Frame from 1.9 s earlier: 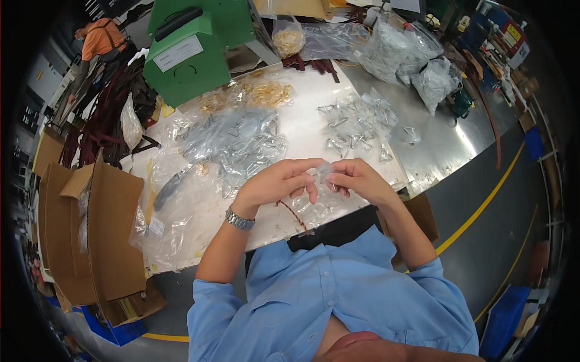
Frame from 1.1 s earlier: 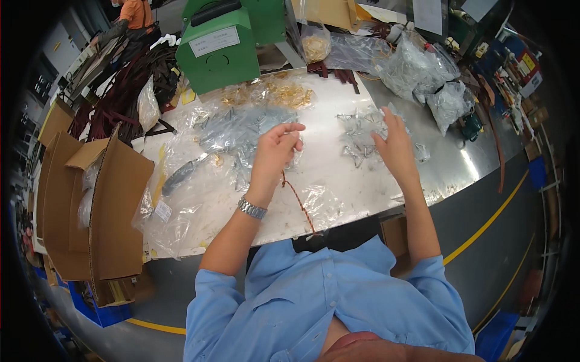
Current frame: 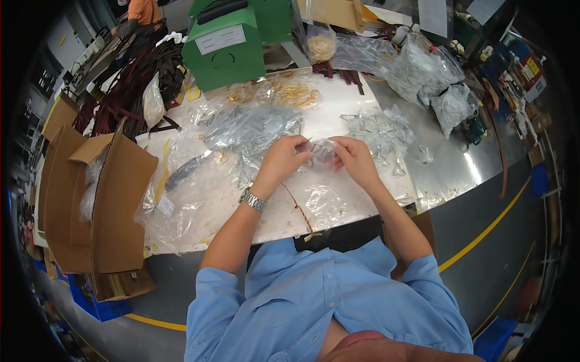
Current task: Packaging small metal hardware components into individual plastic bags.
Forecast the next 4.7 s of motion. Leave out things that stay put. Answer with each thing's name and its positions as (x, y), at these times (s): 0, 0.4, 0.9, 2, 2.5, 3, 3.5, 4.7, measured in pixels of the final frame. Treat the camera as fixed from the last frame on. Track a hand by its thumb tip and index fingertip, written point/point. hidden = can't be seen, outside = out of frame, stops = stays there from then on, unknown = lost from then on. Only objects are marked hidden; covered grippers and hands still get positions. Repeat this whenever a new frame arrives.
thin metal tool with twisted red cord: (290, 194) (292, 190) (279, 199) (297, 196) (310, 199) (303, 200) stops
small clear plastic bag: (322, 152) (317, 148) (324, 151) (342, 155) (341, 155) (342, 156) (350, 152) (341, 155)
silver triangular metal hook: hidden hidden (323, 152) (346, 159) (349, 154) (340, 157) (336, 157) (342, 154)
left hand: (310, 156)/(306, 145) (303, 145)/(300, 135) (283, 130)/(277, 115) (328, 155)/(320, 158) (340, 165)/(341, 167) (339, 168)/(339, 168) (328, 151)/(329, 151) (329, 156)/(332, 165)
right hand: (333, 145)/(325, 143) (327, 149)/(322, 154) (335, 149)/(333, 156) (354, 152)/(354, 147) (356, 142)/(355, 144) (356, 144)/(342, 148) (365, 136)/(347, 142) (339, 156)/(330, 147)

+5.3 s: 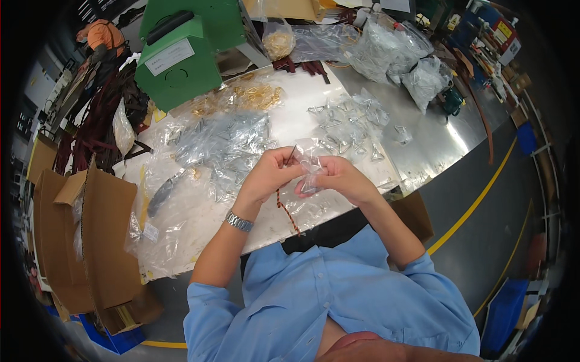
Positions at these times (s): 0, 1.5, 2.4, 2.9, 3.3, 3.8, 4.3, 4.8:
thin metal tool with twisted red cord: (280, 204) (287, 208) (278, 196) (260, 186) (253, 183) (258, 191) (270, 188) (271, 194)
small clear plastic bag: (308, 165) (323, 174) (347, 138) hidden hidden hidden hidden hidden
silver triangular metal hook: (308, 179) (334, 188) (347, 140) hidden hidden hidden hidden hidden
small clear plastic bag: hidden hidden hidden hidden (256, 138) (276, 150) (286, 151) (297, 146)
silver triangular metal hook: hidden hidden hidden hidden hidden (281, 155) (292, 151) (306, 146)
left hand: (305, 168)/(308, 162) (307, 170)/(322, 160) (284, 146)/(293, 143) (237, 124)/(245, 120) (226, 122)/(233, 117) (265, 132)/(264, 126) (278, 136)/(270, 144) (290, 149)/(287, 147)
right hand: (311, 178)/(299, 172) (334, 175)/(331, 189) (344, 141)/(342, 142) (286, 189)/(282, 163) (254, 140)/(268, 137) (280, 139)/(285, 137) (300, 144)/(300, 147) (315, 131)/(315, 135)

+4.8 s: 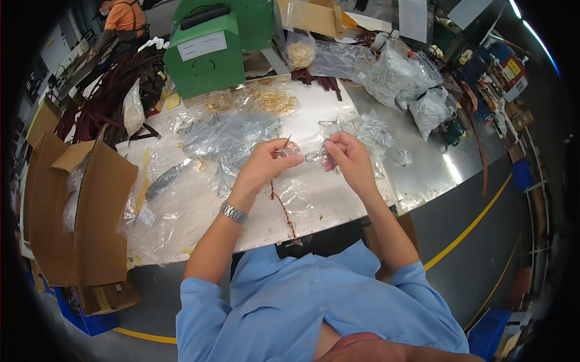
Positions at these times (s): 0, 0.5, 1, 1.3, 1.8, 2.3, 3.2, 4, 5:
thin metal tool with twisted red cord: (275, 196) (283, 203) (290, 207) (286, 206) (290, 204) (290, 212) (280, 199) (289, 207) (286, 209)
small clear plastic bag: (308, 155) (312, 160) (328, 150) (316, 161) (335, 155) (324, 160) (329, 160) (310, 171) (321, 183)
silver triangular metal hook: (316, 156) (319, 158) (323, 161) (317, 163) (308, 155) (317, 160) (322, 164) (308, 188) (330, 194)
left hand: (301, 156)/(298, 154) (312, 161)/(313, 161) (318, 166)/(320, 168) (318, 169)/(319, 170) (310, 158)/(314, 161) (308, 158)/(305, 156) (296, 149)/(302, 154) (310, 171)/(307, 172) (313, 182)/(328, 175)
right hand: (328, 143)/(326, 147) (326, 148)/(325, 151) (341, 134)/(333, 137) (331, 151)/(317, 152) (352, 142)/(336, 145) (344, 148)/(325, 149) (330, 158)/(324, 150) (314, 179)/(306, 180) (330, 188)/(325, 197)

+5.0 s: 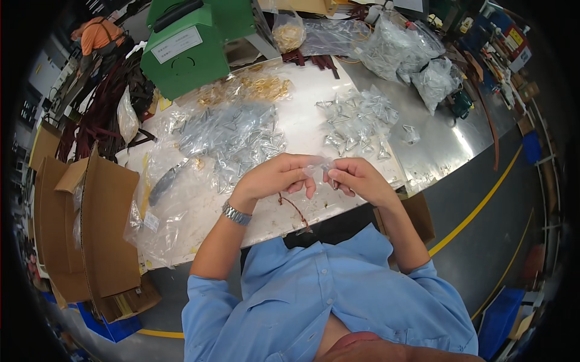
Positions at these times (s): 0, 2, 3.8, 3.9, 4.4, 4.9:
thin metal tool with twisted red cord: (286, 200) (273, 222) (277, 197) (284, 198) (291, 197) (285, 192)
small clear plastic bag: hidden hidden (311, 141) (310, 143) (317, 147) (328, 140)
silver triangular metal hook: hidden hidden (323, 136) (319, 138) (316, 148) (309, 146)
left hand: (311, 170)/(328, 160) (271, 199)/(275, 189) (311, 157)/(312, 154) (317, 160)/(319, 157) (318, 160)/(321, 162) (308, 154)/(312, 155)
right hand: (331, 173)/(327, 183) (264, 158)/(268, 143) (330, 133)/(334, 133) (327, 135)/(332, 135) (330, 132)/(322, 132) (341, 126)/(327, 132)

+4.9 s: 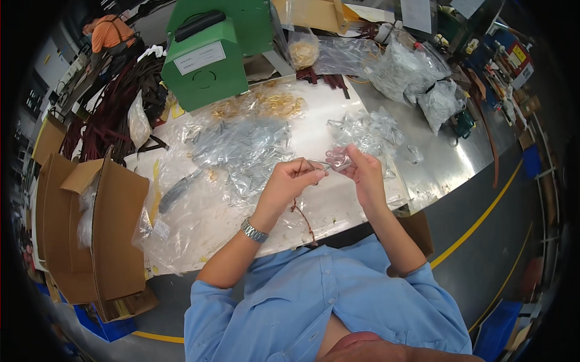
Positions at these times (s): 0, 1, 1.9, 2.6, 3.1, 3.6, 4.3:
thin metal tool with twisted red cord: (296, 207) (301, 215) (303, 214) (298, 213) (298, 217) (293, 206) (309, 224)
small clear plastic bag: (338, 159) (330, 167) (327, 172) (321, 191) (317, 188) (326, 185) (327, 191)
silver triangular metal hook: (321, 165) (321, 167) (324, 176) (321, 203) (319, 201) (336, 203) (327, 202)
left hand: (319, 172)/(323, 173) (311, 165)/(316, 165) (322, 176)/(318, 190) (322, 185)/(322, 186) (317, 185)/(318, 187) (303, 175)/(311, 159) (320, 190)/(327, 180)
right hand: (352, 146)/(337, 151) (345, 157)/(329, 159) (334, 167)/(320, 167) (323, 190)/(312, 198) (320, 204)/(317, 206) (338, 202)/(335, 214) (329, 195)/(324, 207)

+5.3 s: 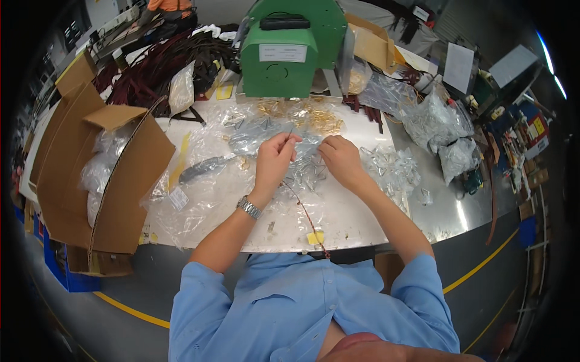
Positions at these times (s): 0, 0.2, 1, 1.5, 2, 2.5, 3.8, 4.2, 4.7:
thin metal tool with twisted red cord: (298, 199) (299, 196) (299, 195) (301, 203) (301, 202) (293, 202) (295, 207) (319, 212) (317, 214)
small clear plastic bag: hidden (316, 153) (318, 146) (314, 157) (314, 168) (329, 188) (345, 172) (342, 180) (344, 196)
silver triangular metal hook: hidden hidden hidden hidden (326, 186) (333, 191) (345, 176) (328, 190) (322, 191)
left hand: (293, 139)/(301, 141) (297, 142)/(304, 143) (296, 143)/(303, 144) (306, 151)/(306, 146) (305, 155)/(300, 151) (294, 146)/(291, 144) (297, 141)/(293, 129) (330, 191)/(333, 189) (328, 187)/(331, 193)
right hand: (324, 157)/(321, 151) (324, 157)/(325, 151) (327, 146)/(336, 139) (321, 156)/(322, 152) (317, 158)/(319, 147) (329, 201)/(340, 186) (351, 162)/(348, 163) (354, 173)/(352, 171) (349, 202)/(351, 203)

